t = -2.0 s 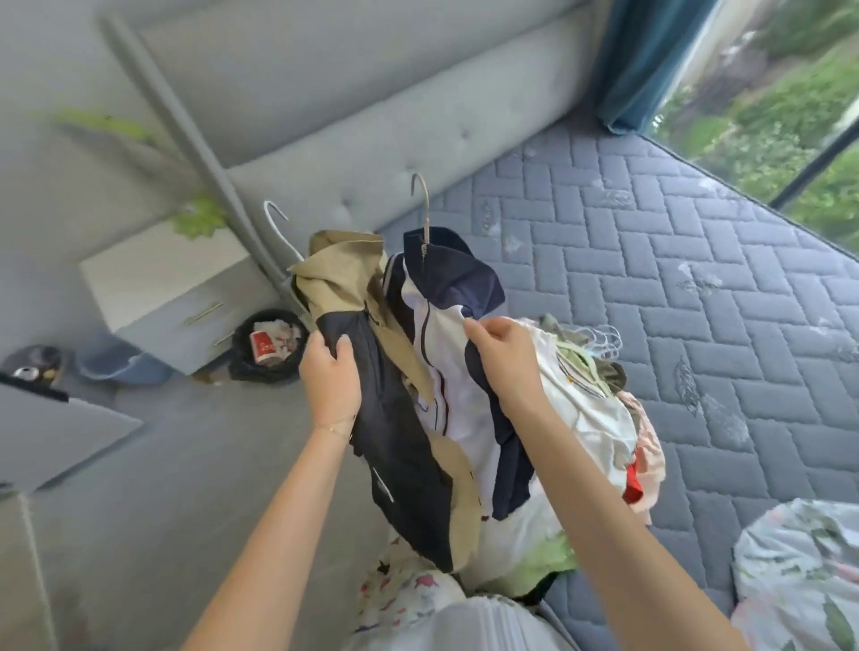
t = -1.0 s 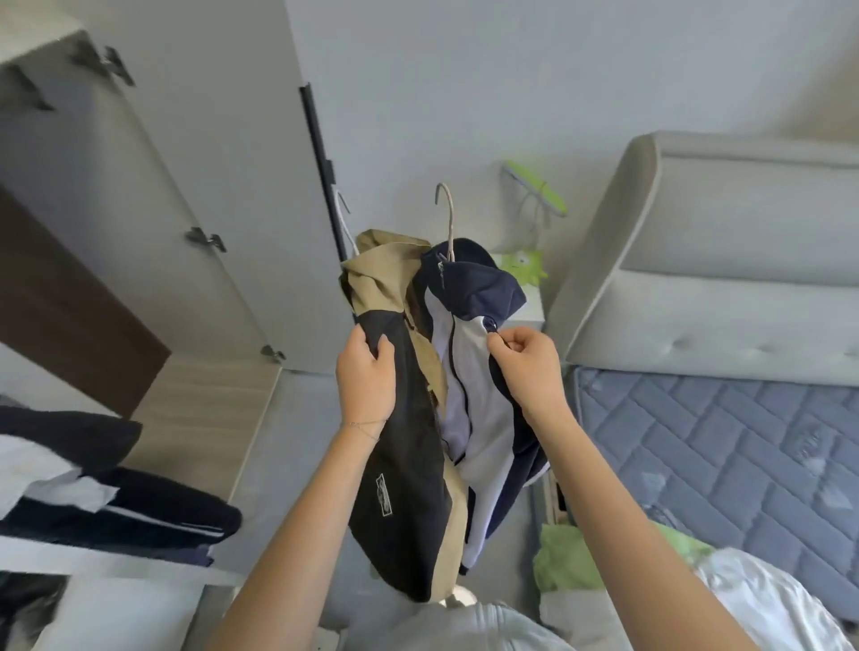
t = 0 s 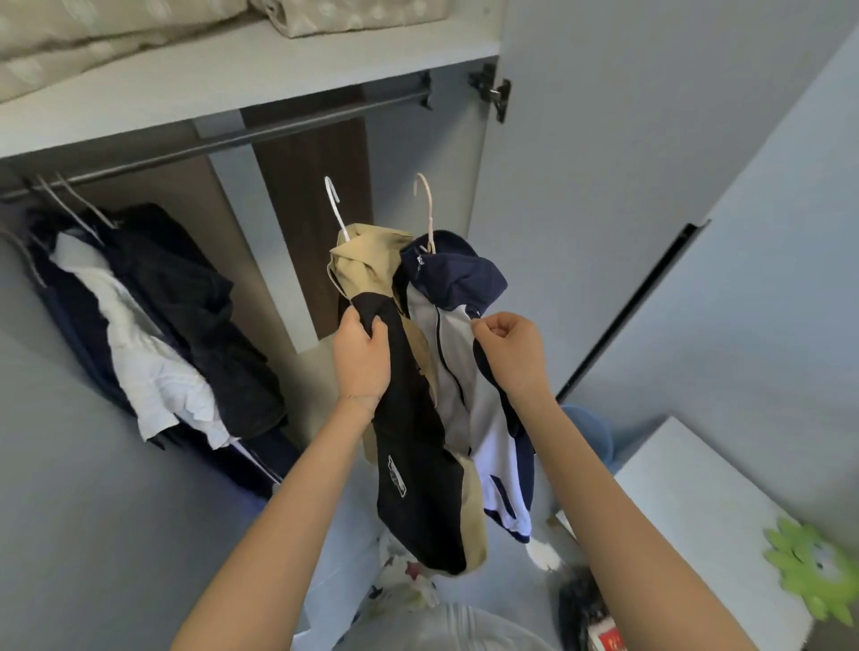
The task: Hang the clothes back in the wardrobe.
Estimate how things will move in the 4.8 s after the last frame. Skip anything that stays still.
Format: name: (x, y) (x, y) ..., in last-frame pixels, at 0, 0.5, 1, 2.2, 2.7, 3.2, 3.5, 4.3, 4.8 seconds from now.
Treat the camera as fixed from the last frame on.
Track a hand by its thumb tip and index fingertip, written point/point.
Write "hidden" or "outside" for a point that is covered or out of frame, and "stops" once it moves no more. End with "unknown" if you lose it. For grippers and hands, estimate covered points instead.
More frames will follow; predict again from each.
black and tan jacket: (409, 409) (377, 315) (372, 271) (418, 250) (433, 237) (417, 222) (410, 297) (410, 297) hidden
navy and white jacket: (470, 376) (415, 240) (411, 184) (440, 148) (440, 125) (440, 125) (440, 125) (440, 125) hidden
left hand: (373, 316)/(376, 327) (349, 237)/(352, 248) (348, 206)/(349, 209) (410, 170)/(406, 173) (435, 176)/(426, 183) (417, 209)/(412, 194) (467, 249)/(468, 229) outside/(779, 642) outside
right hand: (477, 325)/(485, 348) (440, 226)/(445, 245) (441, 164)/(444, 177) (452, 176)/(453, 166) (449, 196)/(451, 181) (461, 232)/(469, 217) (514, 289)/(531, 272) outside outside

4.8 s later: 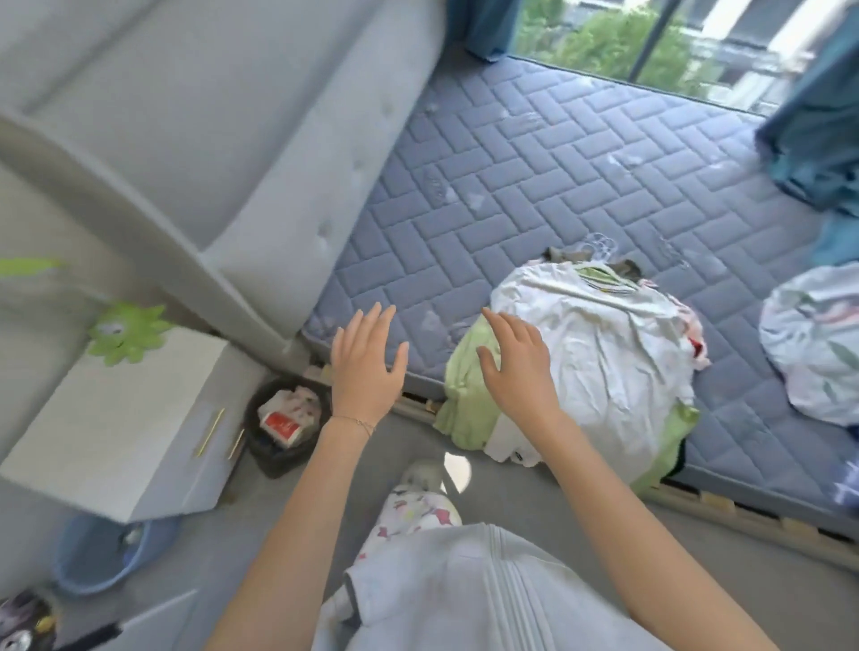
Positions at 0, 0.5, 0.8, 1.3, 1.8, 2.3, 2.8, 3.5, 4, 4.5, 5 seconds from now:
white T-shirt: (604, 362) (604, 362) (604, 362) (604, 362) (604, 362) (589, 356) (583, 364) (578, 369) (626, 390) (553, 470) outside
light green jacket: (472, 389) (472, 389) (472, 389) (472, 389) (472, 389) (472, 389) (472, 389) (597, 323) (611, 359) (545, 414) (363, 538)
left hand: (402, 344)/(389, 307) (552, 272)/(551, 243) (618, 261)/(615, 235) (637, 285)/(622, 268) (605, 301)/(599, 285) (623, 291)/(606, 286) (615, 301)/(589, 300) (614, 313)/(591, 311) (614, 307)/(612, 319) (542, 478)/(558, 470) outside
right hand: (484, 348)/(488, 312) (631, 296)/(648, 271) (700, 288)/(713, 266) (698, 299)/(694, 283) (632, 296)/(635, 283) (642, 302)/(644, 300) (641, 306)/(638, 302) (636, 300)/(645, 309) (658, 294)/(676, 307) (608, 394)/(632, 400) outside

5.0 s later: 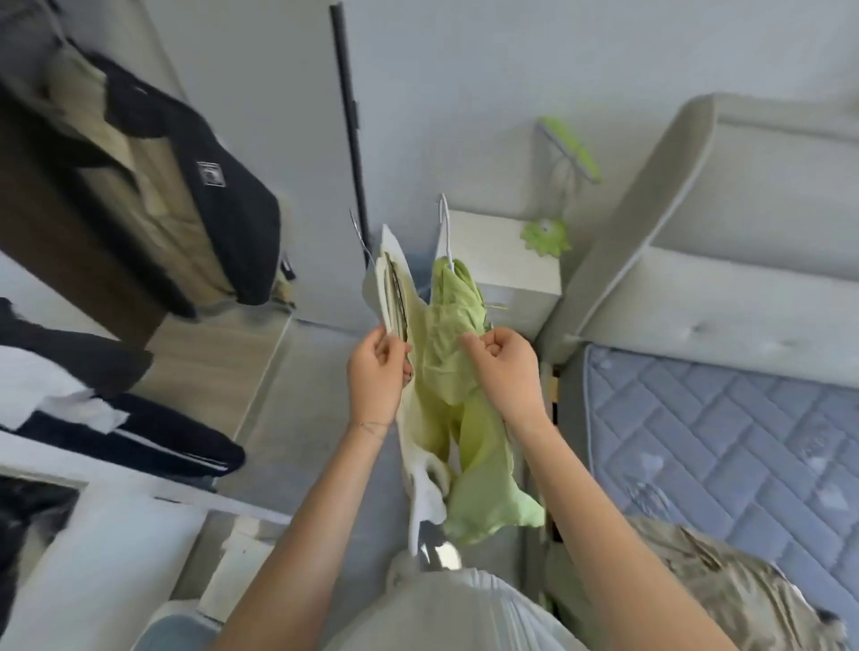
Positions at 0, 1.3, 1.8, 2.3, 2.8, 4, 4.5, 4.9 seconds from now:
white T-shirt: (413, 396) (190, 280) (179, 268) (157, 252) (151, 221) (170, 213) (139, 203) (139, 203)
light green jacket: (472, 409) (204, 191) (154, 148) (136, 133) (135, 100) (99, 16) stops
left hand: (391, 337)/(404, 343) (95, 175)/(90, 160) (73, 156)/(67, 161) (64, 133)/(51, 135) (48, 94)/(45, 92) (95, 88)/(88, 97) (197, 124)/(185, 105) (332, 157)/(333, 135)
right hand: (468, 333)/(484, 357) (155, 133)/(172, 140) (113, 82)/(127, 89) (107, 78)/(120, 82) (120, 80)/(131, 85) (148, 87)/(140, 76) (244, 121)/(248, 104) (385, 162)/(400, 145)

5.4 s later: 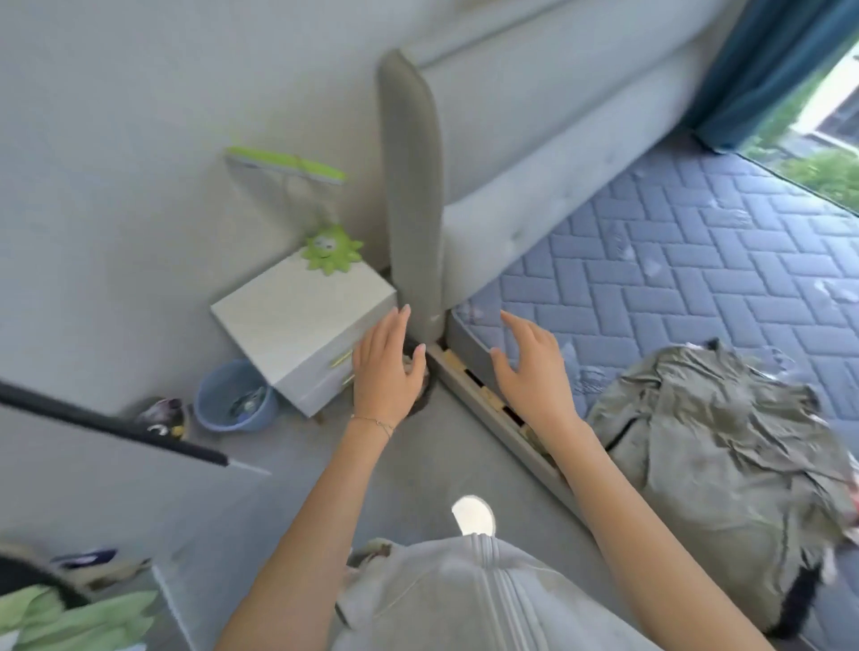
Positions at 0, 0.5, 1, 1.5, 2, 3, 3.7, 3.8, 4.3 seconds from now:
olive hooded jacket: (718, 463) (718, 463) (718, 463) (718, 463) (718, 463) (735, 453) (735, 453) (738, 455) (796, 451)
black garment: (800, 597) (800, 597) (800, 597) (800, 597) (800, 597) (800, 597) (764, 437) (764, 438) (845, 467)
left hand: (418, 346)/(404, 309) (663, 324)/(663, 289) (811, 340)/(820, 311) outside (781, 397)/(777, 376) (786, 405)/(792, 412) (777, 405)/(779, 414) (776, 404)/(778, 413) (811, 385)/(824, 401)
right hand: (498, 349)/(505, 312) (748, 370)/(770, 345) outside outside (823, 429)/(831, 416) (824, 433)/(817, 429) (796, 436)/(805, 441) (803, 433)/(809, 443) outside

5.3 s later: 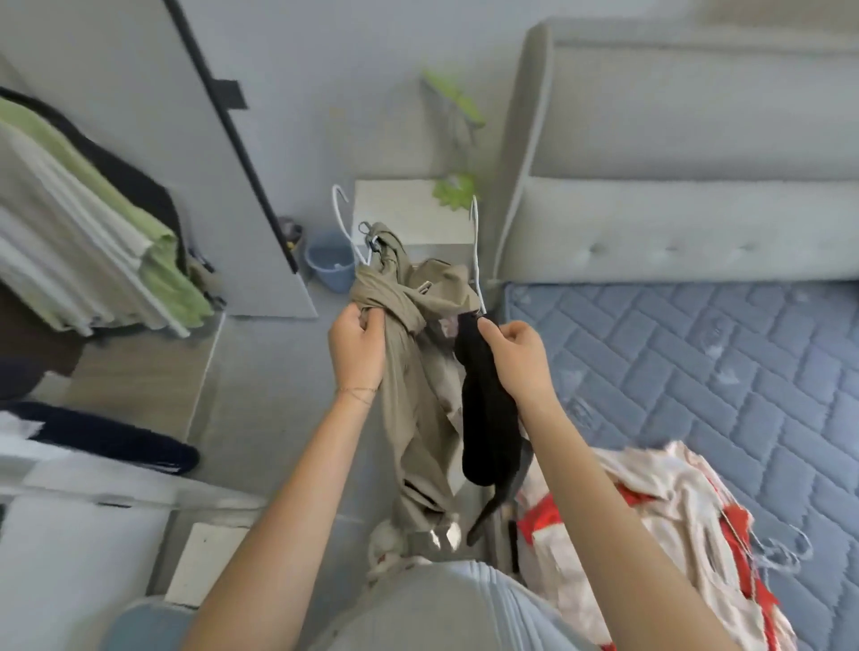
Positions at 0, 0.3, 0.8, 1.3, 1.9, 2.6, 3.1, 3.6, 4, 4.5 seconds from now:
olive hooded jacket: (416, 383) (289, 298) (178, 254) (111, 239) outside outside outside outside outside outside
black garment: (489, 416) (333, 323) (227, 237) (142, 185) (20, 166) outside outside outside outside outside
left hand: (366, 309)/(362, 328) (254, 253)/(244, 268) (102, 187)/(106, 198) outside/(10, 184) outside outside outside outside outside outside
right hand: (475, 313)/(488, 338) (340, 242)/(358, 259) (174, 166)/(199, 174) (47, 143)/(77, 144) outside outside outside outside outside outside

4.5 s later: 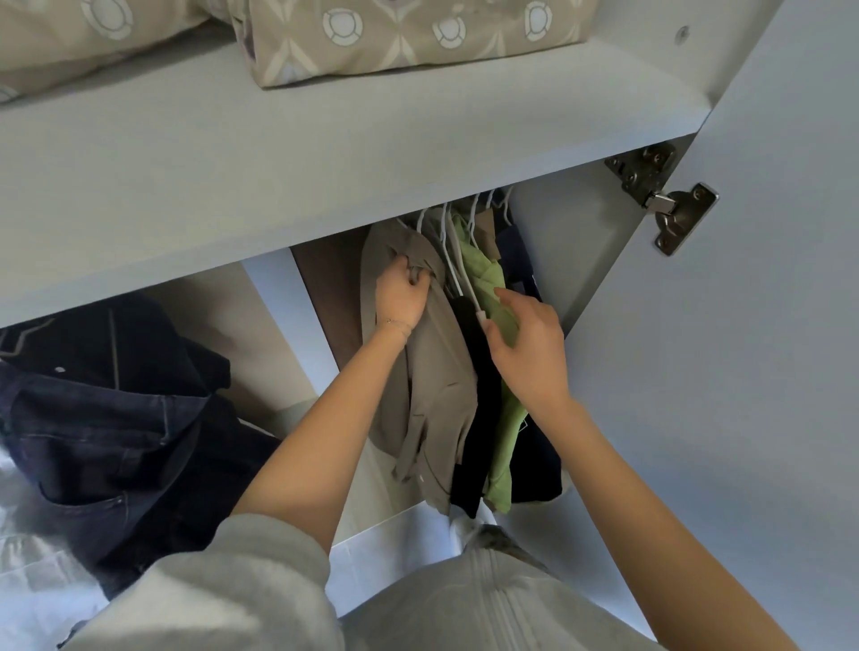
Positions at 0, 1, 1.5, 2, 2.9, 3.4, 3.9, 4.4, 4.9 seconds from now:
olive hooded jacket: (423, 362) (399, 396) (399, 396) hidden hidden hidden hidden hidden hidden
left hand: (422, 273)/(422, 281) (579, 546)/(588, 484) outside unknown
right hand: (492, 322)/(498, 292) (666, 650)/(719, 608) unknown

